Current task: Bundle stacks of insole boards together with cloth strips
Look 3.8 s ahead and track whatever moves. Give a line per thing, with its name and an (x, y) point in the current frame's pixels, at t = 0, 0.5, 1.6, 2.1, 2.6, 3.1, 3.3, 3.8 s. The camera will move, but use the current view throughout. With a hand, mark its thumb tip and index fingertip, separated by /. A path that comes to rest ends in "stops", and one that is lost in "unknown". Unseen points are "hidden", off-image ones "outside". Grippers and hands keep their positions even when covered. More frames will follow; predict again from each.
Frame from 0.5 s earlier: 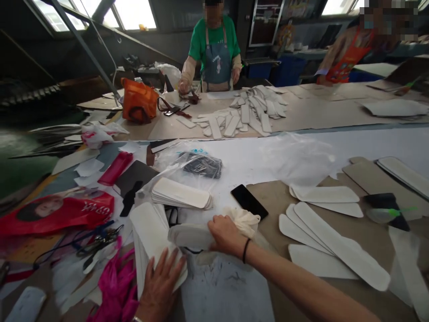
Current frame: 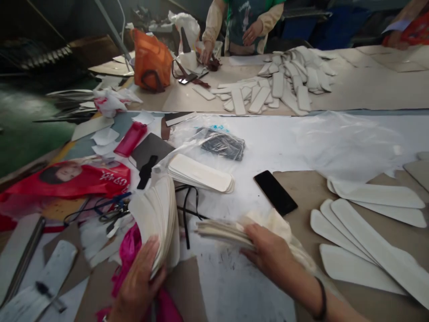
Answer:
fanned stack of white insole boards: (156, 224) (148, 218) (132, 228) hidden hidden hidden hidden hidden
small stack of white insole boards: (231, 234) (218, 207) hidden hidden hidden hidden hidden hidden
left hand: (156, 264)/(161, 248) (155, 243)/(151, 227) outside unknown
right hand: (247, 249)/(246, 242) (219, 215)/(217, 201) unknown

